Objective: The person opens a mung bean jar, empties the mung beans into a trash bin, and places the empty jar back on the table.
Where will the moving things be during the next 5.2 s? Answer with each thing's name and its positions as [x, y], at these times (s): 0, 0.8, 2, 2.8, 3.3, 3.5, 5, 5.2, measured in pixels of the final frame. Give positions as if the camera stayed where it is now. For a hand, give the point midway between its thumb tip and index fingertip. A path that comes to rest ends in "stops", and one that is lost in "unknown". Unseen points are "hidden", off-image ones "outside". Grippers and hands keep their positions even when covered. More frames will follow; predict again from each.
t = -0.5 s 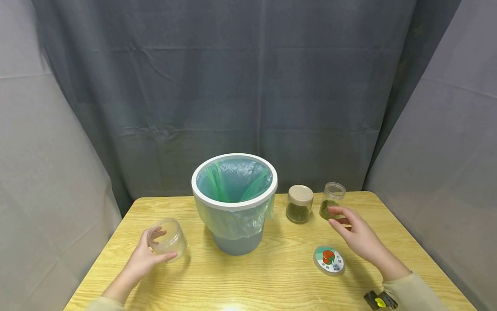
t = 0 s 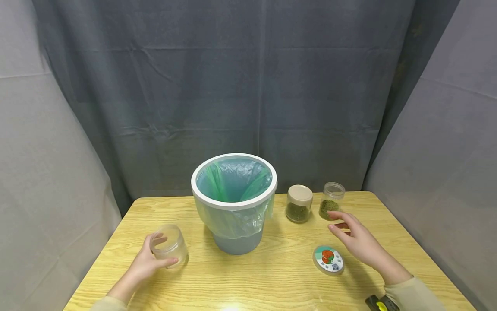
left hand: [179, 244] [181, 248] [179, 225] [202, 228] [212, 229] [214, 229] [212, 231] [208, 226]
right hand: [332, 217] [333, 220] [332, 213] [321, 193] [307, 192] [305, 192] [298, 192] [298, 189]

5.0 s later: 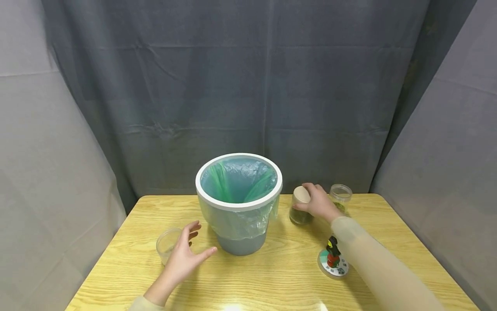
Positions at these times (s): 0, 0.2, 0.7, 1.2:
mung bean jar with beige lid: [302, 206] [302, 202] [308, 194] [307, 182]
left hand: [216, 231] [211, 226] [203, 211] [212, 190]
right hand: [304, 193] [303, 190] [308, 180] [306, 165]

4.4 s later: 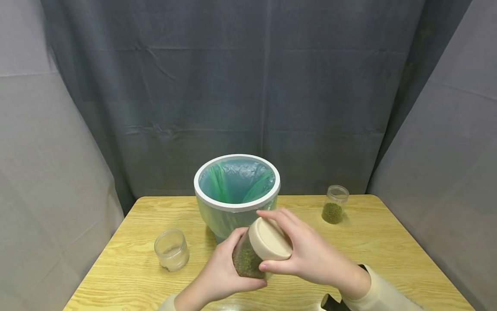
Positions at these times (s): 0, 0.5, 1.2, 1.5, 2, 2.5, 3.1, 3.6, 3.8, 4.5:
mung bean jar with beige lid: [259, 250] [260, 253] [259, 258] [259, 259] [259, 262] [257, 268] [257, 275] [259, 271] stops
left hand: [269, 253] [267, 255] [266, 258] [266, 259] [267, 261] [266, 265] stops
right hand: [264, 236] [269, 241] [272, 245] [272, 243] [269, 245] [266, 248] [265, 261] [270, 253] [275, 244] [273, 250]

